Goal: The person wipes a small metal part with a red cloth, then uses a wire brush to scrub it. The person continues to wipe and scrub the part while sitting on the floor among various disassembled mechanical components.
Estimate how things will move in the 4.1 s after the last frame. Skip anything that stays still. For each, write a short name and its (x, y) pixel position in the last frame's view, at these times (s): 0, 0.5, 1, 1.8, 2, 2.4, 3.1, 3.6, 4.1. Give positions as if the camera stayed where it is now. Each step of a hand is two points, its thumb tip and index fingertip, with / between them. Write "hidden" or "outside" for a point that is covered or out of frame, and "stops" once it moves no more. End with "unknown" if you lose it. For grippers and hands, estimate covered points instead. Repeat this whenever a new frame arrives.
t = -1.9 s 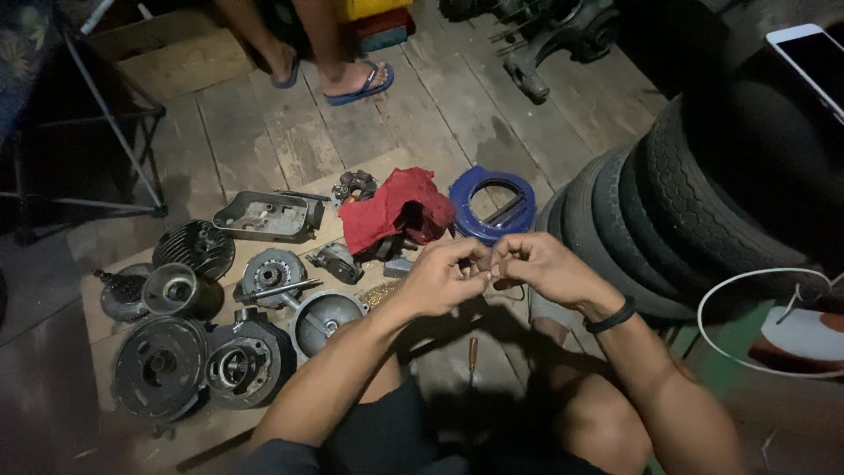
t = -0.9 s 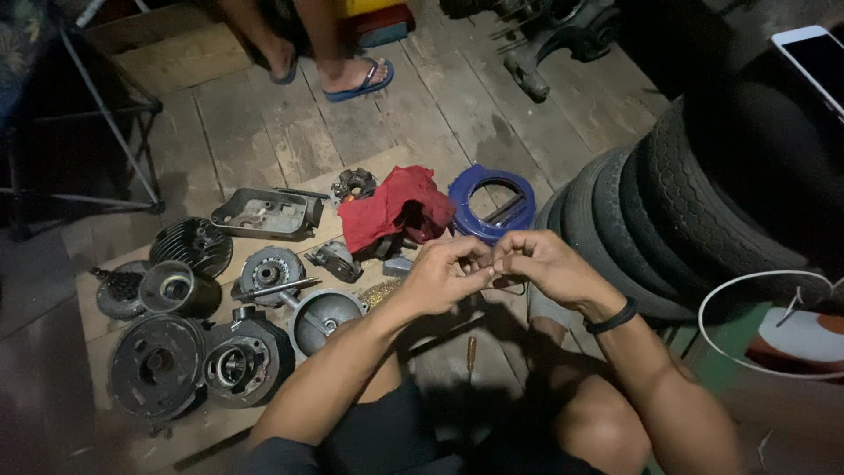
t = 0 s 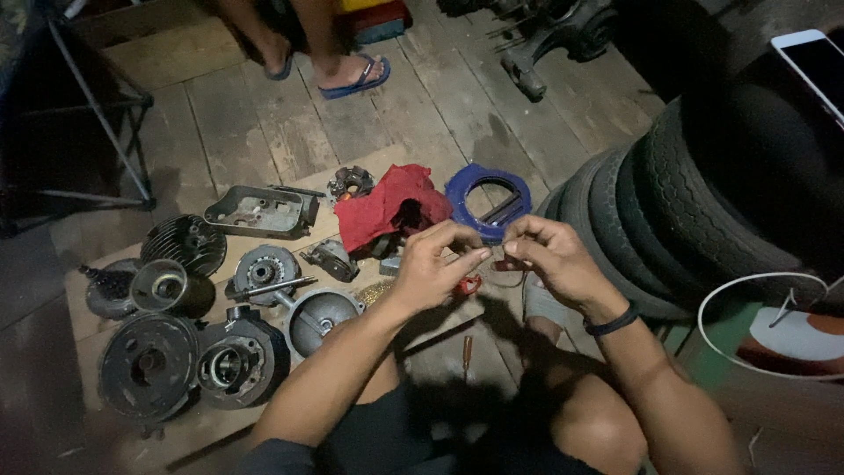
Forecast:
small thin metal part: (493, 245) (493, 245) (492, 248) (487, 246) (472, 236) (431, 220) (378, 201) (344, 198) (330, 194)
red-handled wire brush: (384, 290) (384, 290) (384, 290) (384, 290) (384, 290) (384, 290) (384, 290) (400, 295) (444, 280)
left hand: (486, 249)/(480, 244) (486, 252)/(482, 243) (488, 254)/(487, 247) (483, 252)/(472, 247) (467, 240)/(462, 230) (430, 229)/(416, 225) (376, 211)/(376, 201) (347, 203)/(341, 200) (329, 197)/(325, 193)
right hand: (502, 247)/(500, 247) (499, 248)/(498, 247) (501, 252)/(497, 254) (498, 246)/(496, 248) (482, 231)/(484, 236) (457, 212)/(454, 211) (459, 197)/(462, 194) (433, 307)/(427, 279) (480, 287)/(480, 271)

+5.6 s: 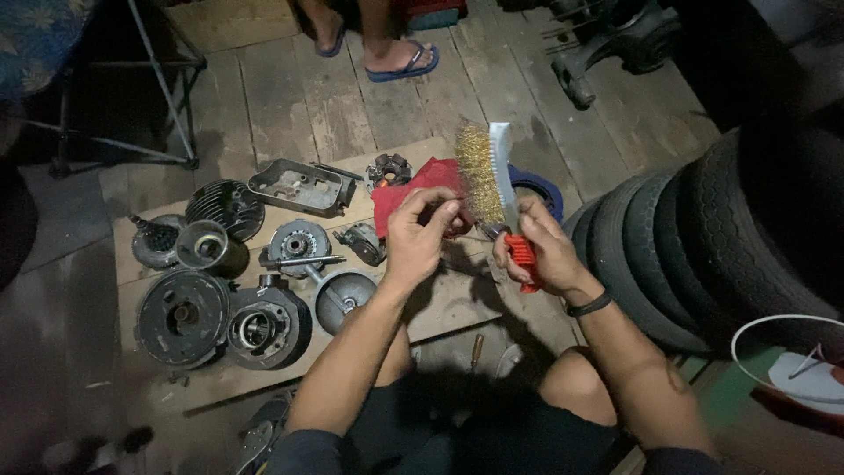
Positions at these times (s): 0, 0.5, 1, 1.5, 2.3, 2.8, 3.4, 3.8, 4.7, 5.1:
small thin metal part: (462, 201) (461, 203) (469, 211) (464, 200) (452, 203) (403, 181) (401, 185) (451, 206) (516, 209) (511, 212)
red-handled wire brush: (502, 205) (501, 187) (542, 176) (501, 194) (561, 167) (535, 184) (441, 284) (469, 264) stops
left hand: (453, 201)/(451, 197) (454, 204)/(453, 202) (464, 217)/(458, 207) (460, 207)/(462, 206) (447, 203)/(452, 201) (398, 186)/(403, 182) (398, 186)/(395, 178) (447, 212)/(446, 203) (513, 207)/(516, 199) (505, 217)/(510, 207)
right hand: (527, 220)/(512, 206) (522, 206)/(516, 217) (556, 193)/(549, 202) (526, 215)/(524, 215) (575, 184)/(564, 185) (524, 214)/(544, 208) (458, 291)/(459, 266) (466, 208)/(468, 183) (519, 218)/(521, 211) (510, 214)/(521, 208)

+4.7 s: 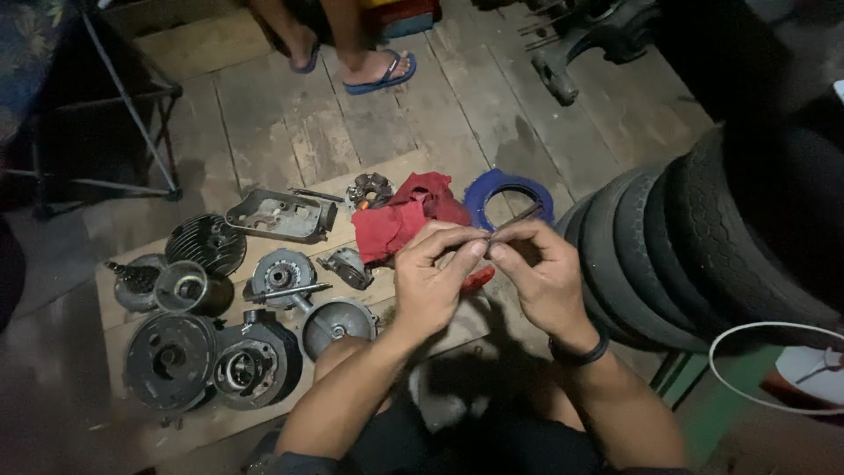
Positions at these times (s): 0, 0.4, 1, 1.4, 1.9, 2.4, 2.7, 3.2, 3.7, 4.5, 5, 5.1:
small thin metal part: (488, 240) (483, 243) (476, 248) (471, 249) (470, 246) (467, 243) (468, 241) (467, 239) stops
left hand: (482, 241)/(485, 233) (476, 250)/(481, 239) (470, 249)/(474, 241) (465, 246)/(467, 244) (464, 249)/(469, 246) (466, 241)/(467, 235) (464, 238)/(467, 236) (464, 232)/(466, 228) (459, 234)/(462, 231) (462, 235)/(457, 224) (455, 238)/(452, 230) (454, 237)/(448, 231)
right hand: (493, 247)/(495, 239) (483, 244)/(495, 235) (479, 255)/(487, 238) (476, 253)/(478, 237) (476, 252)/(480, 242) (472, 245)/(474, 235) (474, 244)/(476, 234) (471, 243)/(475, 231) stops

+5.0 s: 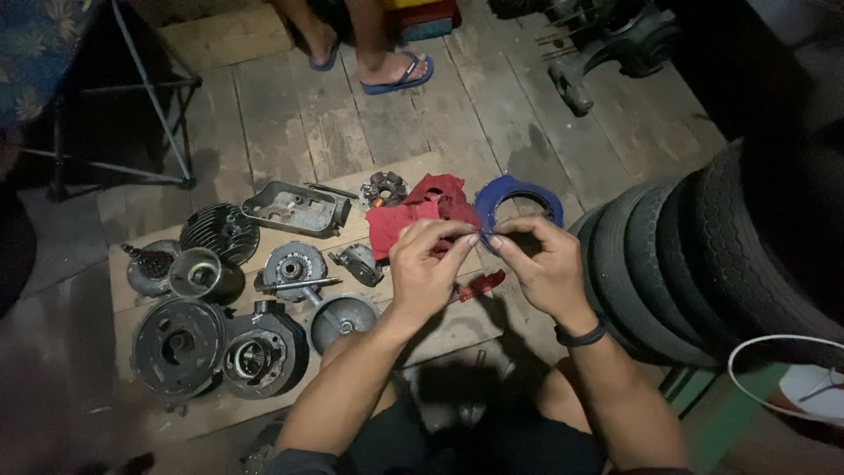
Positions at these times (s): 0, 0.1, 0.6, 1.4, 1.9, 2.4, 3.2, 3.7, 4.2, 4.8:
left hand: (475, 237)/(473, 228) (475, 236)/(469, 229) (472, 235)/(473, 231) (479, 242)/(478, 235) (480, 243)/(481, 236) (474, 238)/(476, 233) (475, 235)/(473, 226) (474, 237)/(475, 233) (490, 243)/(488, 239) (485, 240)/(484, 233)
right hand: (492, 235)/(498, 225) (491, 236)/(498, 228) (492, 237)/(499, 228) (492, 238)/(499, 235) (492, 238)/(496, 236) (493, 247)/(495, 239) (484, 249)/(492, 239) (490, 246)/(488, 237) (493, 248)/(498, 245) (524, 233)/(521, 240)

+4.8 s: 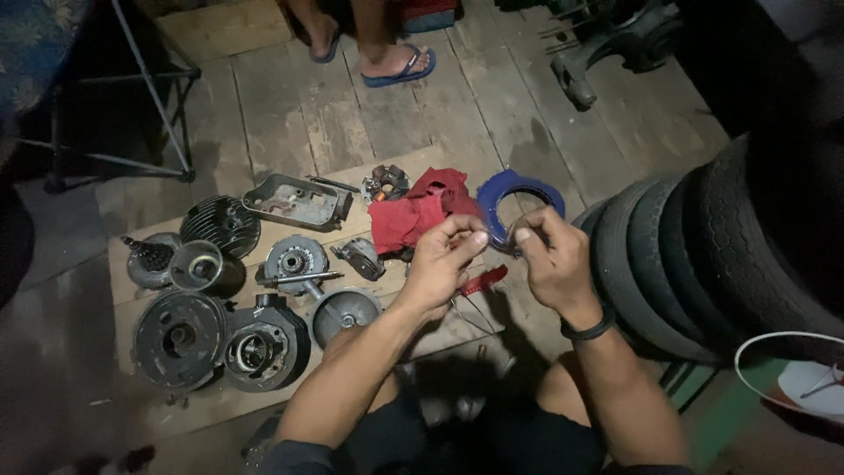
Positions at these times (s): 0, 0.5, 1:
right hand: (525, 227)/(522, 234) (487, 243)/(494, 229) (484, 240)/(489, 228)

